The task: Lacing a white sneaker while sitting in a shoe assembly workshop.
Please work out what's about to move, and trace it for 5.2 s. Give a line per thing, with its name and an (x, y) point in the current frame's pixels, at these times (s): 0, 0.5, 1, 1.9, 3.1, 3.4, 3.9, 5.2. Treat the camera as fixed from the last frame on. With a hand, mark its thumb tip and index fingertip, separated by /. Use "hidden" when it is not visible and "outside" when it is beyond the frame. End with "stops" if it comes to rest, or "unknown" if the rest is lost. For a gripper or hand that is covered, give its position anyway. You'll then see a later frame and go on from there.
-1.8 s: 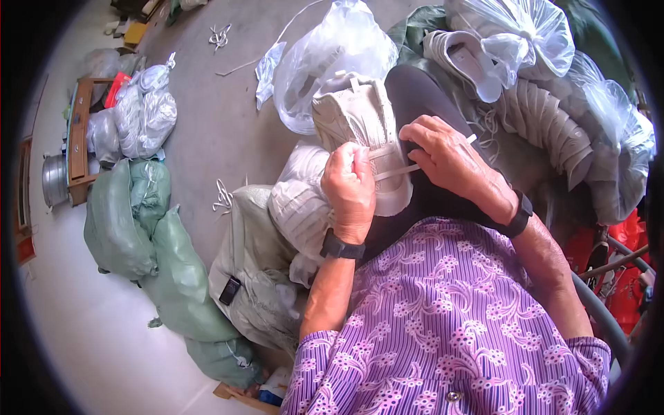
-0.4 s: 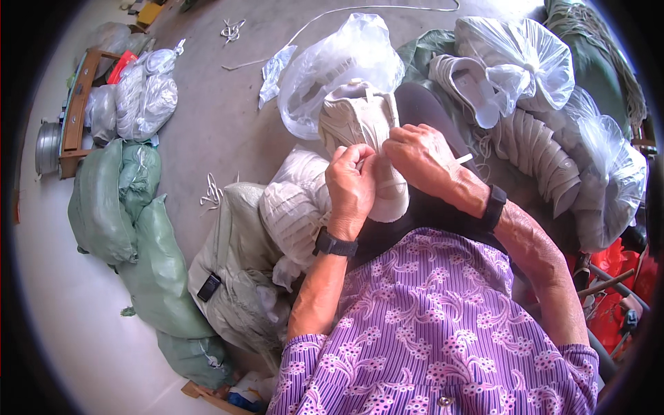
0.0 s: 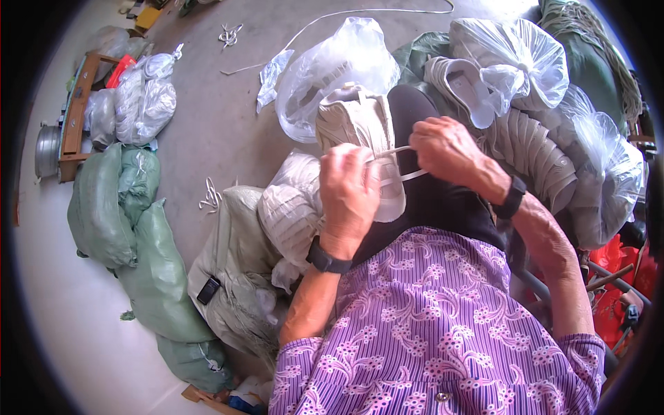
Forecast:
white sneaker: (362, 140) (375, 143) (407, 192) (374, 164) (342, 140) (368, 115) (394, 150) (390, 144)
white shoelace: (390, 154) (392, 155) (375, 159) (375, 159) (374, 149) (383, 146) (381, 160) (379, 162)
left hand: (376, 165)/(371, 152) (386, 183)/(386, 183) (141, 254)/(142, 256) (135, 350)/(137, 352) (374, 163)/(381, 160) (373, 146)/(371, 138) (373, 152)/(376, 156) (378, 155)/(378, 161)
right hand: (421, 153)/(420, 149) (444, 143)/(444, 143) (566, 137)/(560, 121) (588, 159)/(592, 146) (388, 120)/(379, 131) (393, 126)/(386, 126) (389, 162)/(384, 159) (388, 163)/(380, 156)

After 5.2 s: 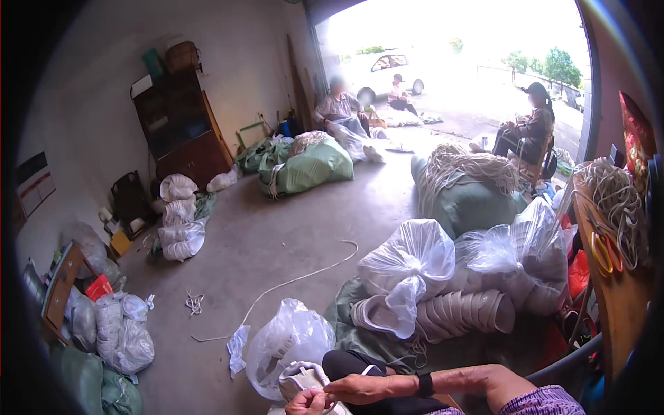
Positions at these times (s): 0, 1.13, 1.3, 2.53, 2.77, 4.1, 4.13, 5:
left hand: (322, 393)/(325, 396) (313, 393)/(319, 395) (314, 395)/(318, 397) (312, 397)/(302, 387) (258, 411)/(208, 364) (86, 368)/(83, 351) (84, 363)/(86, 350) (304, 386)/(304, 386)
right hand: (332, 395)/(327, 393) (329, 397)/(326, 394) (327, 400)/(327, 397) (346, 398)/(343, 395) (356, 400)/(353, 398) (359, 406)/(354, 404) (355, 404)/(349, 401) (317, 387)/(312, 381)

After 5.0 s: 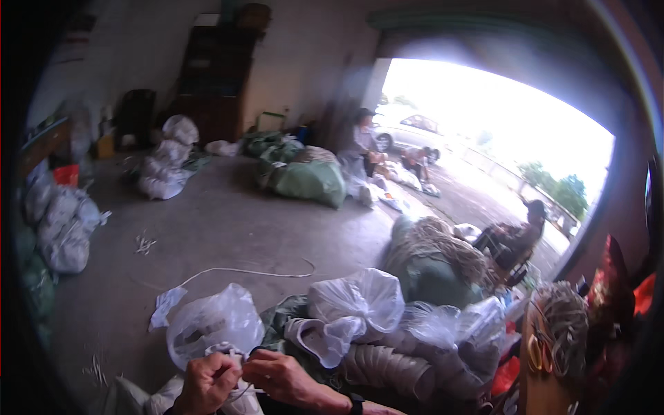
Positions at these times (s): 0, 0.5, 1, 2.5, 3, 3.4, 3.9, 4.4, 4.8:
white shoelace: (241, 390) (249, 386) (265, 357) (289, 259) (321, 209) (323, 243) (232, 385) (210, 386) (211, 398)
left hand: (235, 372)/(234, 373) (222, 363)/(220, 365) (244, 406)/(232, 401) (250, 387)/(237, 377) (245, 371)/(244, 363) (254, 363)/(253, 357) (151, 370)/(158, 373) (87, 390)/(90, 386) (92, 386)/(99, 387)
right hand: (246, 379)/(243, 371) (259, 354)/(255, 348) (348, 78)/(343, 80) outside unknown

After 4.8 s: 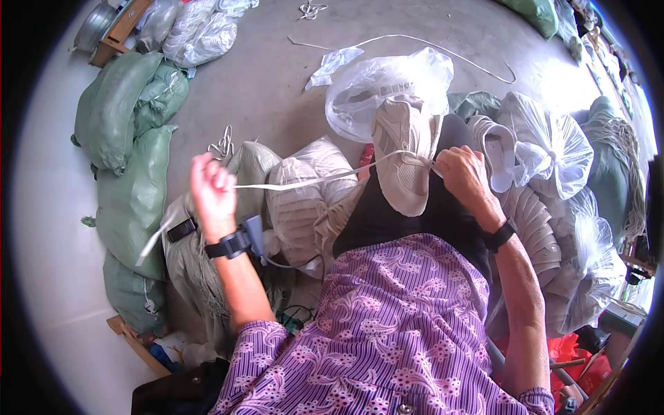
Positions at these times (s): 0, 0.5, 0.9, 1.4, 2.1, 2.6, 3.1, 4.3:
white shoelace: (368, 168) (428, 149) (428, 149) (429, 143) (428, 143) (430, 143) (433, 144) (428, 141)
left hand: (198, 157)/(208, 156) (426, 149)/(423, 153) (420, 156)/(412, 168) (422, 157)/(416, 166) (423, 154)/(416, 164) (416, 155)/(416, 164) stops
right hand: (438, 164)/(443, 168) (431, 166)/(434, 167) (421, 168)/(425, 173) (420, 170)/(427, 167) (423, 168)/(426, 157) (424, 169)/(425, 157) (423, 170)/(428, 166) (422, 169)/(421, 151)

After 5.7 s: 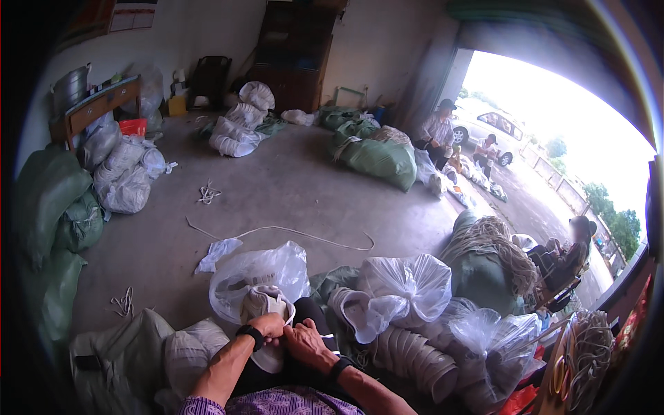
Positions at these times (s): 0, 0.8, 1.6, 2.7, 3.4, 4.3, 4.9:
white shoelace: (289, 320) (292, 321) (296, 340) (382, 325) (268, 327) (252, 334) (270, 333)
left hand: (278, 332)/(281, 338) (282, 326)/(281, 326) (290, 342)/(286, 340) (295, 343)/(291, 337) (258, 317)/(256, 334) (224, 328)/(224, 318) (260, 328)/(258, 331)
right hand: (290, 338)/(289, 334) (291, 341)/(289, 335) (306, 296)/(305, 303) (495, 291)/(495, 293) (269, 307)/(263, 307) (282, 333)/(285, 336) (282, 340)/(278, 334)

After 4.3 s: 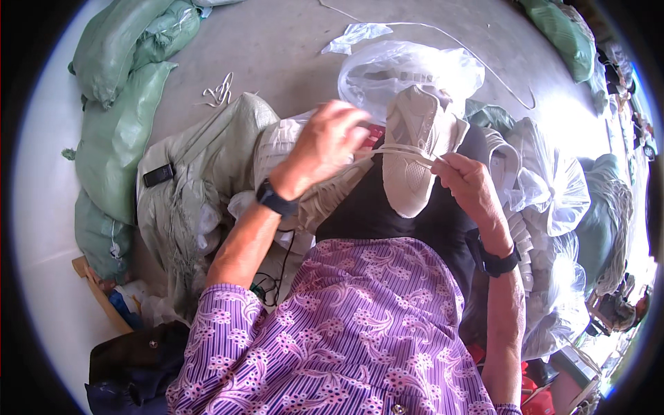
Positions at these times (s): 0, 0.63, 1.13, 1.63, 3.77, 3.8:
white shoelace: (399, 151) (421, 157) (431, 157) (436, 159) (460, 148) (462, 147)
left hand: (361, 131)/(364, 116) (411, 146)/(405, 148) (420, 153)/(415, 151) (421, 149)/(435, 136) (409, 150)/(413, 142) (409, 147)/(413, 137)
right hand: (441, 167)/(439, 170) (431, 172)/(429, 161) (436, 167)/(431, 157) (421, 170)/(420, 166) (492, 135)/(493, 132) (487, 136)/(487, 131)

